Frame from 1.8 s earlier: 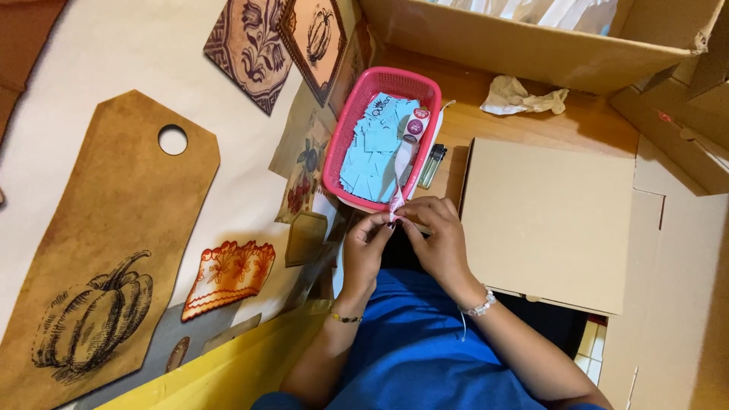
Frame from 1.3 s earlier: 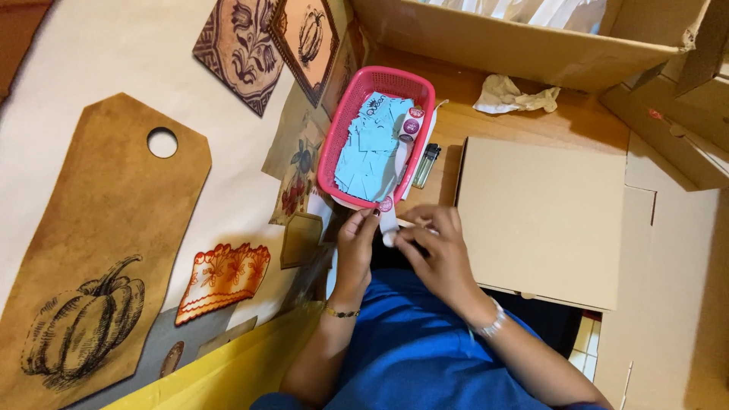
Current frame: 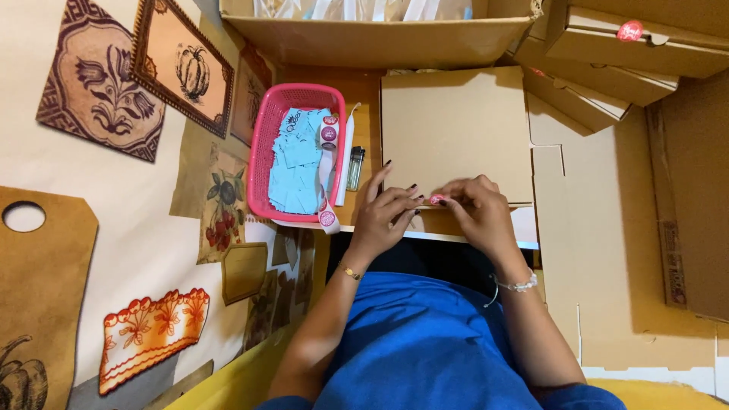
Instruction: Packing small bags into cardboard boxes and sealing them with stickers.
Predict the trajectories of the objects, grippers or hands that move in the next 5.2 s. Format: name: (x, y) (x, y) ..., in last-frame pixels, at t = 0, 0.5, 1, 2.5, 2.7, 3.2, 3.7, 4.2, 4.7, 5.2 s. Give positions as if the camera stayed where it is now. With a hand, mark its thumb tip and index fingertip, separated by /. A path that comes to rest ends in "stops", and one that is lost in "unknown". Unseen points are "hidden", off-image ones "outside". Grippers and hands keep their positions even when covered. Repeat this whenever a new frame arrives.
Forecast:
round pink sticker: (437, 199) (432, 206) (429, 208) (432, 209) (431, 208) (429, 207) (430, 205) (426, 208) (424, 208) (433, 211)
left hand: (417, 209)/(422, 202) (416, 210)/(421, 203) (416, 211)/(417, 206) (418, 213)/(416, 211) (417, 213)/(415, 211) (417, 211)/(415, 210) (418, 210)/(416, 209) (417, 209)/(414, 209) (417, 212)/(413, 206) (437, 221)/(386, 159)
right hand: (441, 203)/(448, 191) (442, 206)/(440, 200) (445, 209)/(445, 174) (442, 216)/(447, 204) (440, 205)/(444, 187) (431, 207)/(429, 188) (428, 213)/(428, 191) (424, 206)/(423, 188) (432, 215)/(425, 194) (507, 202)/(536, 176)

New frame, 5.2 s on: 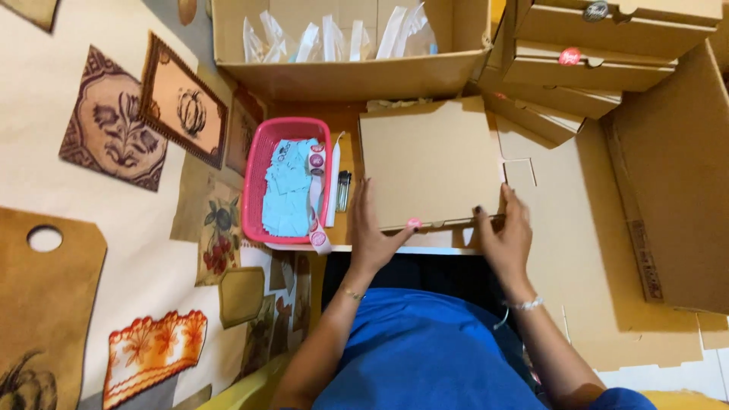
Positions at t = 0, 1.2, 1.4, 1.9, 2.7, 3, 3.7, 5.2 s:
flat cardboard box: (431, 163) outside outside outside outside outside outside outside
round pink sticker: (415, 223) outside outside outside outside outside outside outside
small wooden stick: hidden hidden hidden outside outside outside (720, 24) hidden
left hand: (418, 232)/(368, 178) outside outside outside outside outside (681, 36)/(671, 35) (585, 16)/outside
right hand: (482, 211)/(505, 185) outside outside outside outside outside outside outside

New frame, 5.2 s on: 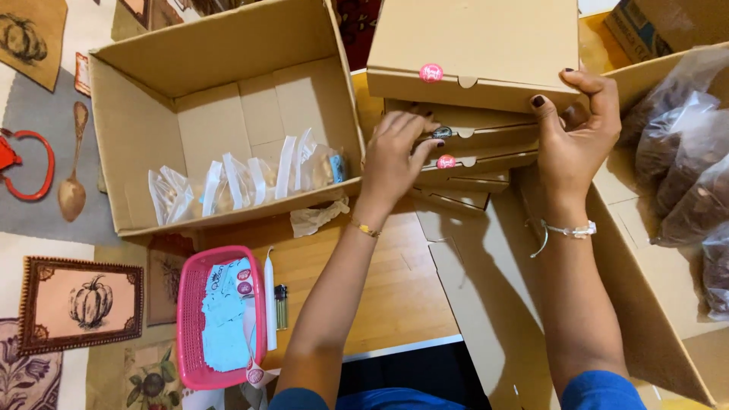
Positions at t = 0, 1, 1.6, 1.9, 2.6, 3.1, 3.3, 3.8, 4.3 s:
flat cardboard box: (475, 48) (476, 57) (471, 56) (472, 58) (475, 62) (482, 62) (479, 56) (476, 62) (481, 62)
round pink sticker: (431, 73) (432, 86) (436, 106) (442, 111) (444, 118) (450, 108) (447, 106) (445, 111) (423, 90)
left hand: (438, 144)/(433, 127) (433, 145)/(438, 138) (433, 145)/(388, 132) (436, 139)/(394, 106) (431, 110)/(414, 113) (435, 100)/(435, 92) (435, 100)/(432, 93) (438, 103)/(437, 97) (455, 161)/(382, 123)
right hand: (544, 96)/(564, 82) (541, 110)/(562, 96) (549, 107)/(568, 88) (555, 113)/(564, 92) (547, 111)/(567, 99) (504, 109)/(512, 95) (485, 104)/(486, 92) (482, 100)/(477, 111) (479, 108)/(483, 109)

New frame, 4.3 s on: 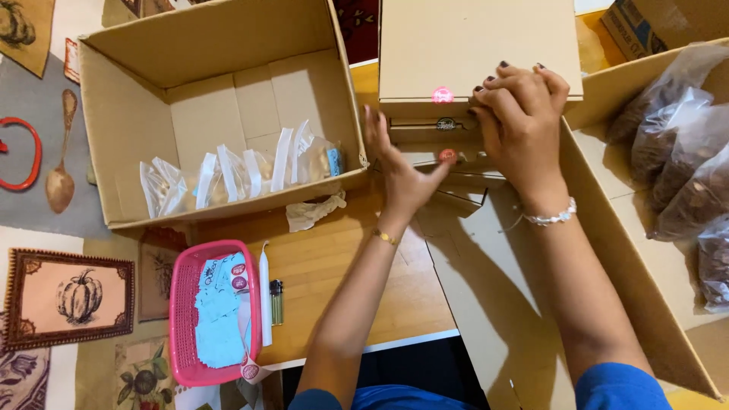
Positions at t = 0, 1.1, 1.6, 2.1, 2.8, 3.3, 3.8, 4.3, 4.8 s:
flat cardboard box: (478, 52) (470, 62) (470, 62) (470, 62) (470, 62) (470, 62) (488, 78) (483, 76) (480, 81)
round pink sticker: (443, 96) (443, 96) (443, 96) (443, 96) (443, 96) (443, 96) (443, 96) (440, 150) (451, 152)
flat cardboard box with black sticker: (447, 124) (457, 115) (462, 132) (455, 136) (462, 169) (464, 176) stops
flat cardboard box with red sticker: (458, 157) (451, 144) (453, 156) (453, 163) (459, 191) (456, 196) stops
flat cardboard box with dark blue sticker: (467, 177) (467, 177) (450, 173) (447, 183) (458, 208) stops
flat cardboard box with red sticker: (456, 198) (456, 198) (456, 198) (447, 200) (455, 216) stops
left hand: (452, 154)/(378, 115) (385, 114)/(366, 90) (401, 153)/(378, 128) (405, 154)/(377, 141) (405, 209)/(386, 192) (388, 160)/(333, 121) (414, 160)/(393, 117) (417, 159)/(416, 142) (425, 163)/(424, 148)
right hand: (476, 101)/(480, 101) (502, 131)/(567, 91) (506, 155)/(549, 125) (510, 177)/(536, 158) (525, 206)/(546, 182) (562, 178)/(607, 139) (587, 164)/(611, 123) (444, 154)/(452, 137) (489, 125)/(487, 131)

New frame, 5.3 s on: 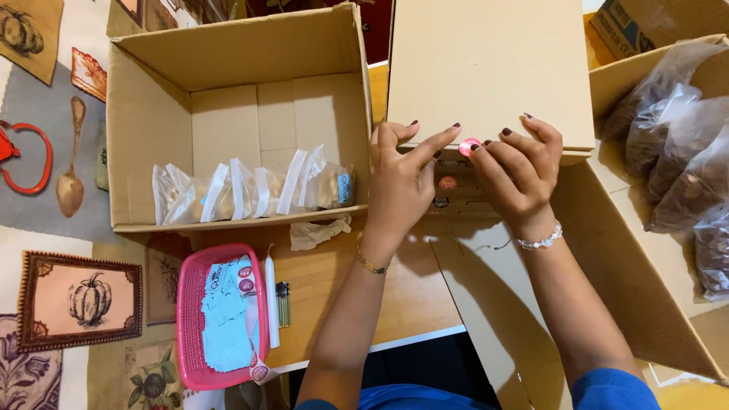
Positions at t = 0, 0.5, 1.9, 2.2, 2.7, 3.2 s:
left hand: (431, 156)/(456, 129) (442, 159)/(454, 131) (437, 156)/(450, 133) (433, 151)/(442, 115) (422, 162)/(411, 119) (386, 199)/(354, 148)
right hand: (470, 143)/(472, 155) (477, 144)/(476, 153) (453, 150)/(460, 146) (468, 154)/(497, 121) (540, 143)/(548, 115) (535, 178)/(551, 135)

